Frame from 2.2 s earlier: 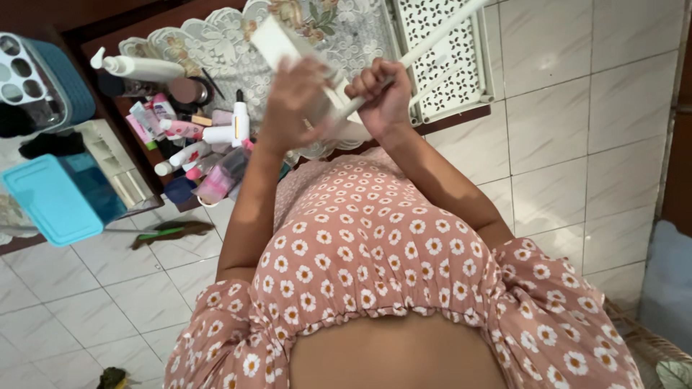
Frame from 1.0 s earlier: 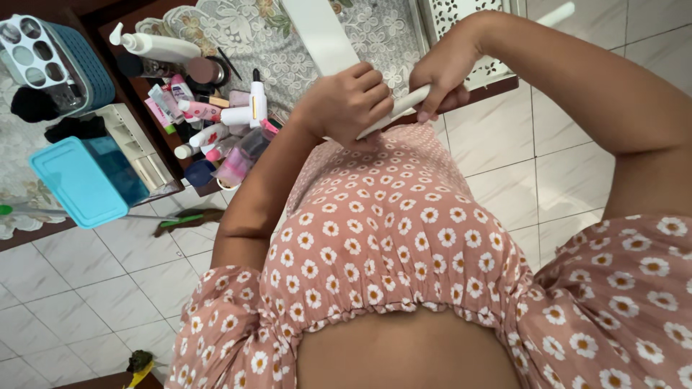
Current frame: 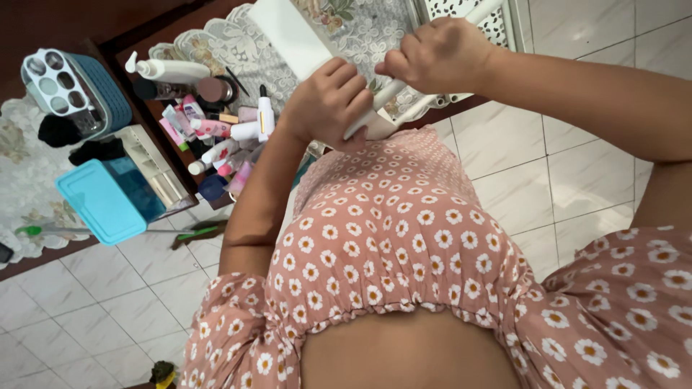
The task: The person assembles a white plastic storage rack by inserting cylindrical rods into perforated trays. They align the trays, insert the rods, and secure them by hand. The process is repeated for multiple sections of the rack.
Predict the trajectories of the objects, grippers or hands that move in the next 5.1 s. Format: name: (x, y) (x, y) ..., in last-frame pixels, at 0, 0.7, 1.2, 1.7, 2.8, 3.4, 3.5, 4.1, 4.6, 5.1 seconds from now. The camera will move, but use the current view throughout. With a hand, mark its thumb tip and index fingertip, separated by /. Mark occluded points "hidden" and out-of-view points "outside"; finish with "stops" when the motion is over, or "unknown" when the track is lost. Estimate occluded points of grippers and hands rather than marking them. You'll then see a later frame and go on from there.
white plastic corner tray: (319, 67) (325, 69) (321, 66) (320, 74) (316, 70) (314, 75) (312, 76) (313, 76) (310, 78) (315, 74)
white plastic rod: (443, 49) (472, 60) (439, 39) (456, 66) (457, 47) (439, 47) (438, 47) (453, 46) (431, 47) (453, 49)
white plastic rod: (419, 105) (411, 108) (406, 110) hidden hidden (401, 118) stops
left hand: (363, 125)/(352, 101) (362, 145)/(359, 118) (356, 128)/(353, 103) (359, 144)/(353, 118) (361, 138)/(352, 112) (357, 137)/(349, 107) (358, 139)/(350, 108) (357, 142)/(349, 112) (355, 142)/(346, 108) (358, 147)/(353, 112)
right hand: (389, 69)/(420, 59) (395, 133)/(411, 121) (388, 77)/(399, 73) (391, 132)/(417, 121) (387, 127)/(397, 110) (382, 96)/(388, 82) (380, 97)/(385, 82) (383, 116)/(395, 108) (386, 99)/(375, 85) (384, 124)/(386, 112)

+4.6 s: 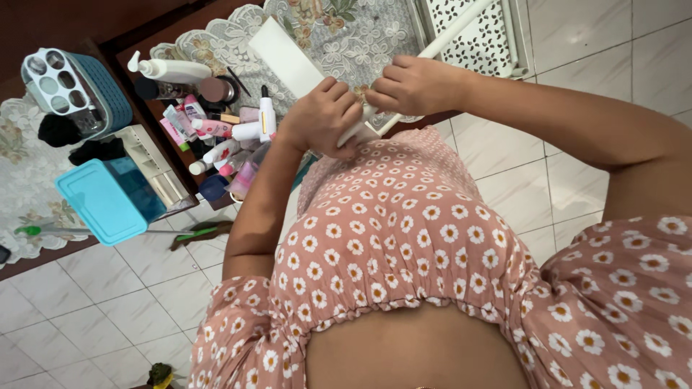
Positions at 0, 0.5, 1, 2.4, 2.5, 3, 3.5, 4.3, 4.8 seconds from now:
white plastic corner tray: (310, 82) (315, 78) (310, 85) (311, 83) (311, 84) (311, 79) (303, 80) (314, 87) (340, 97)
white plastic rod: (430, 52) (451, 53) (423, 54) (423, 57) (426, 56) (429, 52) (419, 47) (428, 28) (515, 26)
white plastic rod: (394, 121) (395, 123) (396, 125) (397, 126) (396, 124) hidden hidden (419, 102) (446, 71)
left hand: (354, 145)/(345, 111) (358, 150)/(353, 116) (353, 143)/(345, 113) (350, 141)/(347, 111) (350, 140)/(345, 111) (350, 139)/(347, 108) (347, 138)/(343, 108) (344, 134)/(337, 110) (343, 126)/(331, 107)
right hand: (386, 103)/(375, 89) (383, 128)/(386, 115) (384, 106)/(381, 95) (376, 120)/(371, 100) (378, 116)/(375, 102) (377, 121)/(371, 97) (371, 117)/(361, 92) (391, 69)/(388, 64) (532, 34)/(528, 37)

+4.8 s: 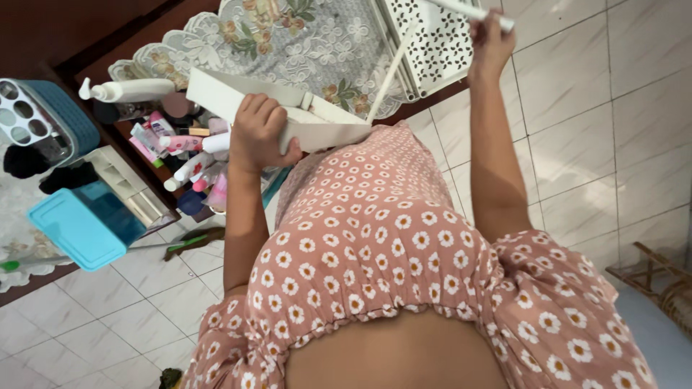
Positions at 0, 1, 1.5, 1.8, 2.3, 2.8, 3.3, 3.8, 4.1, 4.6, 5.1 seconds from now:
white plastic corner tray: (287, 111) (335, 93) (329, 97) (299, 92) (290, 78) (294, 98) (300, 99) (293, 97) (299, 92) (280, 87) (271, 83)
white plastic rod: (465, 9) (441, 19) (441, 19) (441, 19) (441, 19) (441, 19) hidden hidden hidden hidden hidden
white plastic rod: (391, 71) (458, 49) (453, 51) (444, 34) (402, 41) (367, 49) (399, 41) (395, 51) (404, 62) (402, 61) (399, 55)
left hand: (296, 139)/(279, 123) (314, 109)/(299, 85) (255, 89)/(251, 69) (187, 78)/(164, 48) (373, 135)/(359, 100) (331, 137)/(324, 101) (342, 141)/(337, 107) (346, 142)/(337, 108) (353, 146)/(345, 113) (353, 152)/(340, 117) (358, 144)/(342, 104)
right hand: (490, 11)/(486, 13) (445, 50)/(428, 44) (454, 50)/(444, 72) (436, 36)/(429, 68) (402, 11)/(401, 49) (386, 126)/(393, 115) (376, 82)/(384, 74) (345, 83)/(380, 72) (383, 121)/(397, 102) (366, 105)/(376, 102) (369, 83)/(381, 83)

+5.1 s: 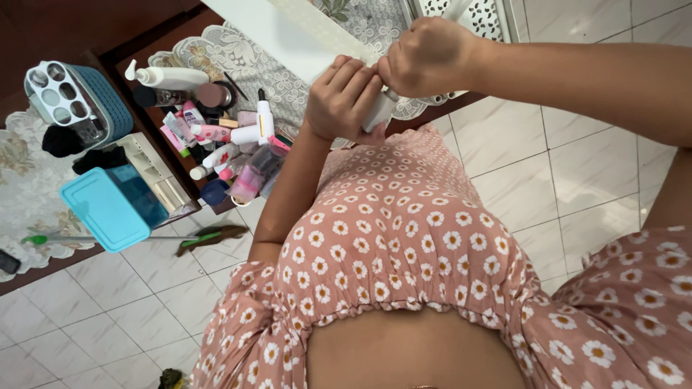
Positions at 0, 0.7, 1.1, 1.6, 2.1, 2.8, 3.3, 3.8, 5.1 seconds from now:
white plastic corner tray: (308, 45) (346, 68) (385, 108) (355, 87) (385, 110) (338, 81) (347, 87) (344, 86) (350, 104)
white plastic rod: (436, 32) (429, 25) (440, 53) (456, 40) (440, 38) (457, 46) (455, 46) (455, 43) (439, 42)
left hand: (387, 116)/(374, 76) (386, 127)/(372, 77) (385, 146)/(374, 94) (378, 147)/(369, 98) (379, 152)/(367, 98) (386, 152)/(372, 100) (384, 148)/(375, 99) (381, 148)/(371, 99) (383, 155)/(367, 107)
right hand: (402, 61)/(414, 60) (397, 63)/(416, 59) (447, 95)/(462, 72) (399, 84)/(436, 79) (400, 71)/(424, 65) (422, 104)/(432, 100) (408, 86)/(419, 87) (435, 99)/(447, 84) (412, 98)/(419, 93)

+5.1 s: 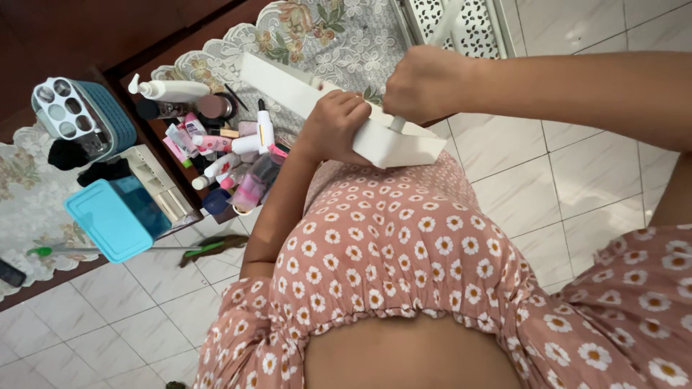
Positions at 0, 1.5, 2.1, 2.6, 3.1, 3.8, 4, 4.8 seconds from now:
white plastic corner tray: (346, 113) (344, 108) (366, 118) (342, 101) (376, 121) (345, 97) (354, 103) (375, 116)
white plastic rod: (430, 52) (419, 42) (412, 35) (427, 39) (416, 32) (431, 55) (421, 46) (412, 42)
left hand: (380, 162)/(363, 116) (373, 159)/(355, 110) stops
right hand: (406, 106)/(413, 101) (391, 96)/(397, 90) (400, 106)/(395, 93) (416, 96)/(421, 90) (375, 80)/(395, 83) (446, 73)/(458, 60) (403, 68)/(430, 57) (417, 70)/(429, 58)

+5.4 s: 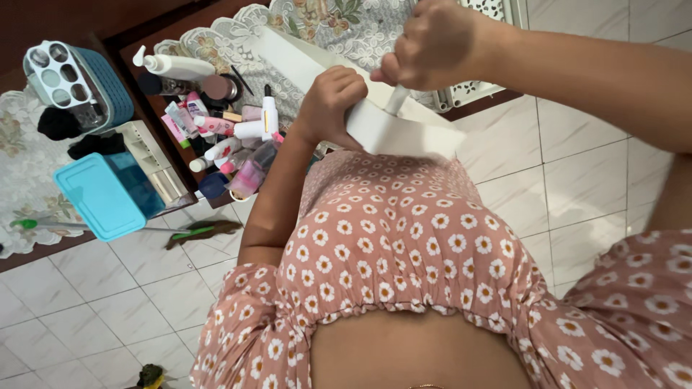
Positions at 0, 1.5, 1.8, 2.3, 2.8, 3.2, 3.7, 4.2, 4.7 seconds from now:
white plastic corner tray: (362, 99) (382, 114) (412, 137) (341, 89) (374, 111) (408, 133) (333, 86) (390, 123) (360, 106)
white plastic rod: (424, 43) (430, 48) (413, 44) (459, 53) (417, 45) (407, 34) (426, 44) (405, 43) (437, 41)
left hand: (373, 152)/(357, 97) (379, 157)/(367, 99) (379, 162)/(365, 106) (389, 160)/(381, 102) (373, 152)/(360, 95) (378, 156)/(363, 106) (374, 152)/(355, 96) (370, 156)/(352, 103) (382, 155)/(369, 101)
right hand: (384, 69)/(431, 61) (392, 62)/(433, 60) (369, 52)/(406, 53) (445, 111)/(452, 94) (377, 69)/(414, 67) (376, 79)/(389, 73) (422, 72)/(438, 63) (364, 64)/(409, 55) (426, 110)/(430, 83)

